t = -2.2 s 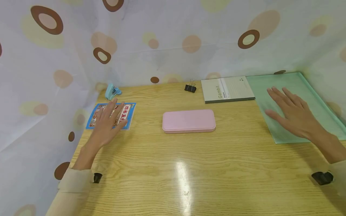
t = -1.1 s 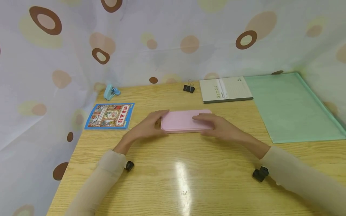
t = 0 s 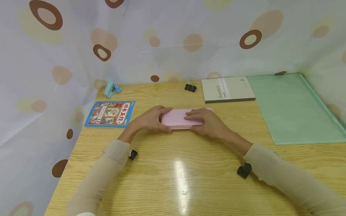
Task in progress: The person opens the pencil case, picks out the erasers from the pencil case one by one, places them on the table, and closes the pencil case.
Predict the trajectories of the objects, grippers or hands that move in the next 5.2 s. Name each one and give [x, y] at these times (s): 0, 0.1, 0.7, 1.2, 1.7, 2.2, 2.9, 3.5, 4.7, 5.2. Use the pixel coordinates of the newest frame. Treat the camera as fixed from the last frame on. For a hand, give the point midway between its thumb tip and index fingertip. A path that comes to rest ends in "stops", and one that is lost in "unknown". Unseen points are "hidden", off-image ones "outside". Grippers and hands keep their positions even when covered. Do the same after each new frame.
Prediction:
right hand: [191, 123] [191, 122] [192, 120] [191, 119] [194, 111] [208, 105] [214, 94] [215, 98] [212, 125] [214, 124]

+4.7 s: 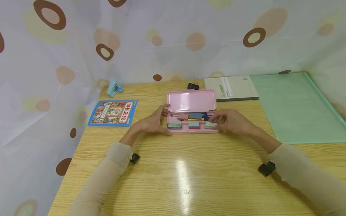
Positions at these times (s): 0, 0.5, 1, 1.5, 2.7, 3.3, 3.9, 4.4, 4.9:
pale green eraser: [211, 125] [212, 124] [226, 109] [228, 106] hidden [229, 107] stops
pale whitish-green eraser: hidden [210, 127] [210, 127] [210, 127] [210, 127] [209, 127] [208, 128] [208, 127] [219, 117]
right hand: [215, 124] [217, 124] [230, 110] [231, 107] [223, 116] [217, 127] [213, 126] [212, 126] [225, 115]

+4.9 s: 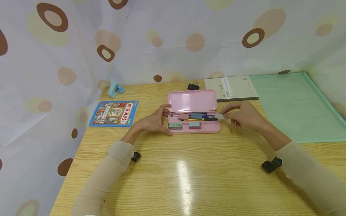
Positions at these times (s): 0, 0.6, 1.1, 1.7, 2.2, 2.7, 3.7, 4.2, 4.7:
pale whitish-green eraser: [220, 116] [242, 106] stops
dark blue-grey eraser: [196, 116] [196, 116] [196, 116] [196, 116] [196, 116] [196, 116] [215, 112] [229, 112] [228, 114]
right hand: [225, 115] [245, 104] [245, 104] [234, 104] [214, 111] [202, 115] [220, 113] [234, 112] [233, 113]

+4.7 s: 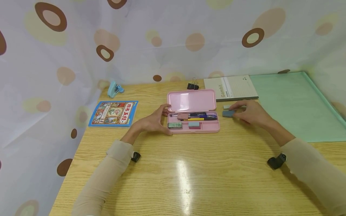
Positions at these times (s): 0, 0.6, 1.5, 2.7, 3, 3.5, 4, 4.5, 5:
light pink eraser: [183, 116] [183, 116] [183, 116] [197, 114] [215, 111] [244, 112] stops
right hand: [233, 113] [224, 107] [191, 116] [201, 114] [218, 111] [246, 111] [245, 110] [245, 110] [227, 115]

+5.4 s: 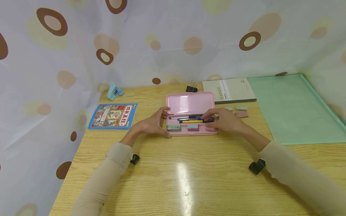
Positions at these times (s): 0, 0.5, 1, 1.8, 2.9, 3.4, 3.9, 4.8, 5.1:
light blue eraser: [192, 127] [193, 127] [194, 127] [223, 118] [228, 122] stops
right hand: [207, 122] [197, 126] [200, 126] [226, 119] [229, 119] [213, 121] [199, 129] stops

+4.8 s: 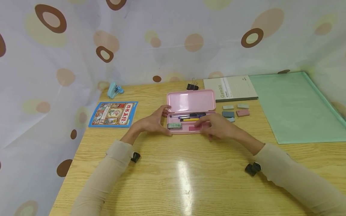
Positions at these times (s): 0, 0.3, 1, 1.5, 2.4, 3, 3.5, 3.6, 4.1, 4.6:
dark pink eraser: [195, 128] [194, 128] [194, 128] [210, 120] [246, 121] stops
right hand: [200, 128] [199, 127] [197, 128] [212, 118] [249, 117] [246, 113] [222, 118] [214, 119] [187, 123] [182, 126]

